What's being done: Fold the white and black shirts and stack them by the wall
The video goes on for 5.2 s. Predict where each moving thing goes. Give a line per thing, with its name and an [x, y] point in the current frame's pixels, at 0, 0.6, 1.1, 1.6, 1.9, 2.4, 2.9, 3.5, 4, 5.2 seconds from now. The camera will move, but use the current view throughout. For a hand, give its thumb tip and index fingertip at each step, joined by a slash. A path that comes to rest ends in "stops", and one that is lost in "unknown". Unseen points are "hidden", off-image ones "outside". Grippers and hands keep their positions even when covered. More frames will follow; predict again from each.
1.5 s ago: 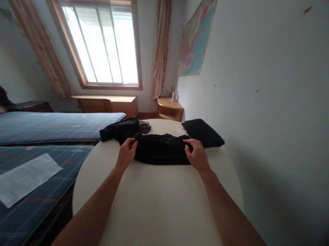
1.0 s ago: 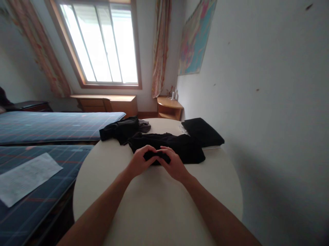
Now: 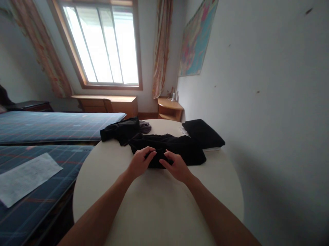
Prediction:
black T-shirt with white lettering: [166, 149] [165, 149] [164, 149] [158, 150] [154, 150] [154, 150] [152, 150] [159, 151] [161, 151] [166, 153]
left hand: [155, 152]/[156, 153] [149, 146]/[152, 145] [150, 146]/[151, 142] [121, 136]/[121, 134] [109, 136]/[110, 136] [109, 140]/[109, 140] [109, 139]/[108, 138] [115, 135]/[117, 132] [119, 136]/[118, 133] [158, 158]/[158, 149]
right hand: [160, 161]/[164, 162] [157, 167]/[159, 156] [162, 157]/[163, 156] [174, 162]/[175, 157] [182, 158]/[186, 155] [188, 149]/[190, 138] [193, 143]/[193, 138] [202, 138]/[202, 139] [202, 139]/[205, 136] [169, 150]/[168, 148]

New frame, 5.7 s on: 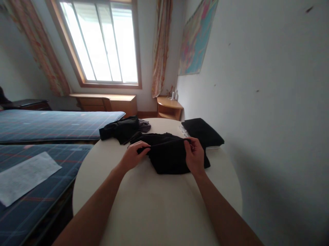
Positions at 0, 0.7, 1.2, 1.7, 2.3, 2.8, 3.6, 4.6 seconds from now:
black T-shirt with white lettering: [168, 153] [169, 154] [170, 154] [171, 155] [172, 154] [168, 153] [164, 173] [161, 180]
left hand: [150, 149]/[150, 149] [144, 144]/[146, 141] [145, 146]/[146, 145] [148, 151]/[153, 150] [140, 142]/[143, 140] [136, 143]/[137, 142] [136, 152]/[137, 149] [129, 151]/[129, 147]
right hand: [185, 141]/[185, 140] [187, 140]/[187, 140] [192, 139]/[193, 139] [198, 138]/[198, 137] [203, 137]/[204, 137] [171, 165]/[171, 163] outside/[123, 242] [161, 168]/[161, 169]

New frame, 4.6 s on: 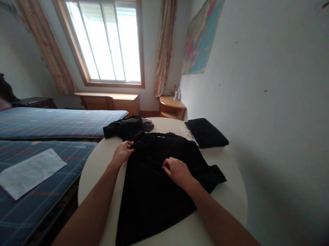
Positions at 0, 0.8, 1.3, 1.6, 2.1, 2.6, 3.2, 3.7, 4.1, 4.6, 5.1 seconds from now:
black T-shirt with white lettering: [164, 179] [166, 175] [167, 177] [166, 184] [167, 189] [166, 189] [166, 190] stops
left hand: [133, 150]/[132, 146] [132, 150]/[132, 146] [142, 148]/[143, 143] [163, 158]/[164, 150] [165, 189]/[168, 164] [163, 174]/[162, 159] [162, 174]/[162, 160] [162, 174]/[162, 160] [165, 178]/[165, 161] [166, 177]/[165, 160] [165, 180]/[170, 164]
right hand: [165, 167]/[165, 168] [143, 208]/[138, 189] [135, 233]/[129, 211] [186, 175]/[185, 175] [206, 228]/[201, 207] [195, 176]/[195, 177] [198, 179]/[199, 177] [203, 171]/[203, 173] [201, 182]/[214, 191] [207, 188]/[210, 181] [209, 192]/[218, 193]

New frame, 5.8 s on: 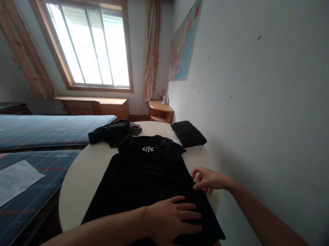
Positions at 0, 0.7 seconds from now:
left hand: outside/[206, 232] outside/[194, 219]
right hand: [191, 188]/[193, 179] [185, 174]/[187, 171]

